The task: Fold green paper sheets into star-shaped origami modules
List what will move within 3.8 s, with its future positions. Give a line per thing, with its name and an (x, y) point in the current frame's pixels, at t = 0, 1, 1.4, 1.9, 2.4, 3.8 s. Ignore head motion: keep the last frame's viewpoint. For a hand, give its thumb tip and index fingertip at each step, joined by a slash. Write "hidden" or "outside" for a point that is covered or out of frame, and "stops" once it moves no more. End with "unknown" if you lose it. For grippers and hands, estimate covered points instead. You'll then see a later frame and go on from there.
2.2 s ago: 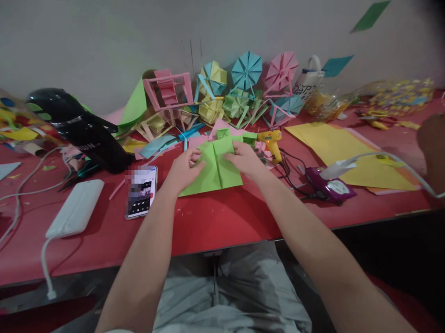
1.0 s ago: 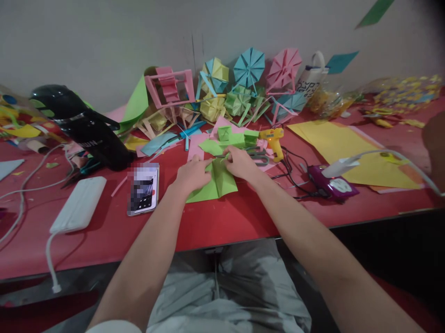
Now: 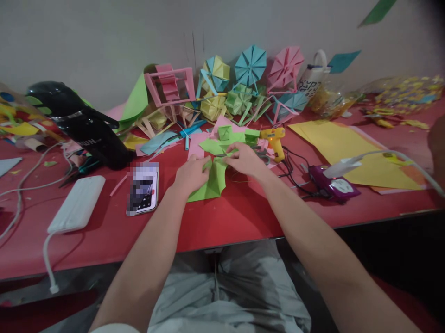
creased green paper sheet: (212, 180) (215, 177) (216, 174) (216, 173) (215, 164) (215, 160)
left hand: (208, 168)/(210, 157) (209, 167)/(210, 160) (208, 166)/(208, 163) (208, 166)/(208, 164) (208, 168)/(206, 163) (211, 175)/(206, 167)
right hand: (224, 159)/(227, 154) (225, 162)/(227, 157) (224, 161)/(225, 158) (224, 164)/(228, 159) (222, 162)/(227, 159) (224, 175)/(230, 165)

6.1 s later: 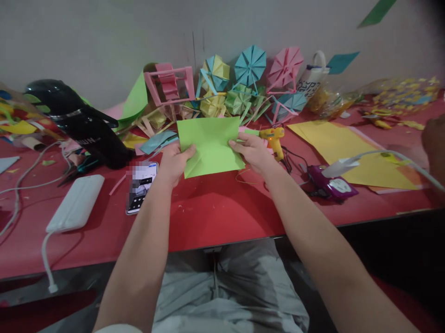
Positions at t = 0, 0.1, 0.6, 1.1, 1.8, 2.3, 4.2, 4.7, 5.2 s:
creased green paper sheet: (211, 146) (212, 147) (213, 155) (217, 158) (212, 170) (211, 168) (214, 169) (216, 159) (220, 152)
left hand: (202, 146)/(201, 143) (200, 145)/(200, 141) (204, 158)/(195, 139) (214, 161)/(211, 154) (216, 155)/(209, 149) (215, 155)/(210, 149) (200, 143)/(198, 155) (213, 150)/(206, 159) (219, 153)/(210, 159)

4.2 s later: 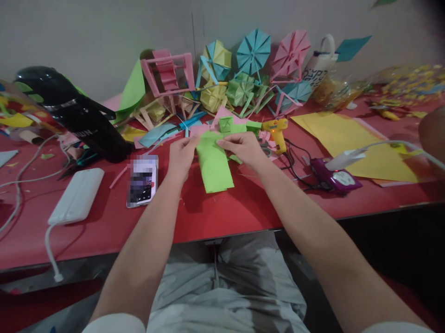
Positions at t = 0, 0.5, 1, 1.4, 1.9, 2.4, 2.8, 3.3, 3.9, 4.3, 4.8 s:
creased green paper sheet: (214, 162) (217, 152) (220, 145) (226, 140) (229, 136) (220, 148) (215, 165) (218, 168) (206, 162) (212, 165) (210, 166)
left hand: (200, 135)/(198, 147) (213, 142)/(206, 152) (219, 146)/(210, 152) (218, 147)/(211, 154) (215, 150)/(210, 153) (200, 148)/(200, 150) (205, 154)/(204, 157) (210, 153)/(212, 155) (197, 151)/(197, 154) (205, 152)/(207, 155) unknown
right hand: (214, 142)/(221, 149) (222, 130)/(226, 139) (230, 122)/(231, 131) (236, 118)/(235, 125) (243, 116)/(241, 125) (232, 135)/(236, 134) (224, 159)/(222, 153) (215, 155)/(218, 161) (232, 146)/(232, 150) (216, 149)/(219, 153) (216, 150)/(215, 154)

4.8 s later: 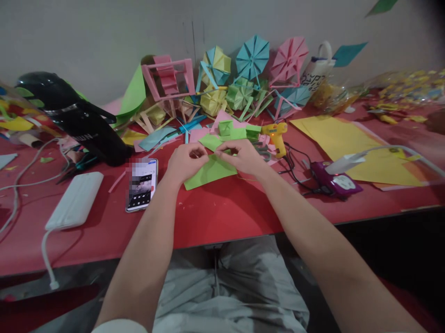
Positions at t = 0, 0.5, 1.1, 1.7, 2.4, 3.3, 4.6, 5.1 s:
creased green paper sheet: (211, 170) (220, 161) (221, 170) (217, 160) (213, 160) (216, 159) (217, 166) (218, 171)
right hand: (216, 154)/(215, 157) (229, 143)/(228, 147) (224, 147)/(225, 149) (217, 153)/(223, 152) (224, 148)/(214, 147) (215, 154)/(216, 145) (211, 155)/(220, 158) (212, 152)/(219, 157)

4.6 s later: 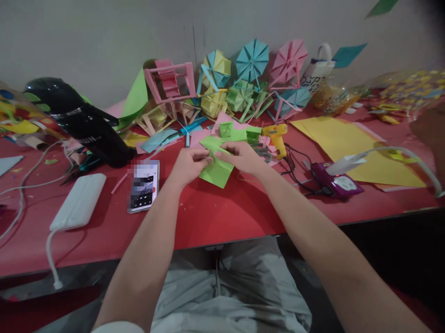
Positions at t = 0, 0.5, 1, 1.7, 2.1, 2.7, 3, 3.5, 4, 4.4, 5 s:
creased green paper sheet: (218, 167) (219, 172) (220, 174) (218, 169) (218, 172) (215, 171) (213, 165) (214, 156) (211, 157) (215, 155) (214, 153)
left hand: (216, 161)/(216, 157) (218, 164)/(217, 155) (219, 167)/(220, 155) (217, 163)/(214, 155) (215, 164)/(211, 165) (212, 154)/(210, 156) (212, 154)/(209, 155) (212, 154)/(207, 154) (209, 151)/(207, 146) (216, 154)/(213, 140) (214, 155)/(213, 151)
right hand: (212, 156)/(221, 159) (213, 153)/(220, 158) (214, 155)/(221, 159) (212, 151)/(217, 157) (213, 157)/(221, 163) (212, 155)/(226, 164) (215, 151)/(220, 159) (218, 155)/(217, 152) (226, 159)/(213, 158) (215, 155)/(218, 155) (217, 155)/(215, 154)

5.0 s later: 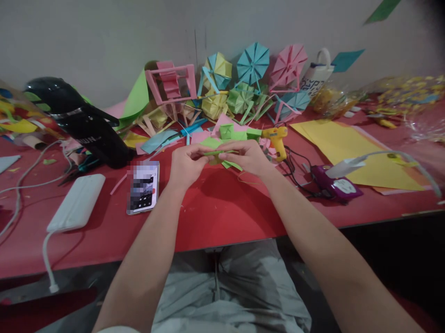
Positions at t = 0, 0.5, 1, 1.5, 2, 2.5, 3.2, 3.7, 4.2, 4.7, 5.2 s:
right hand: (218, 157)/(215, 156) (219, 153)/(219, 154) (218, 154)/(218, 154) (218, 151)/(220, 156) (216, 152)/(220, 159) (213, 157)/(218, 163) (216, 153)/(221, 154) (213, 162)/(215, 150) (213, 161)/(209, 153) (218, 146)/(228, 158) (211, 163)/(211, 152)

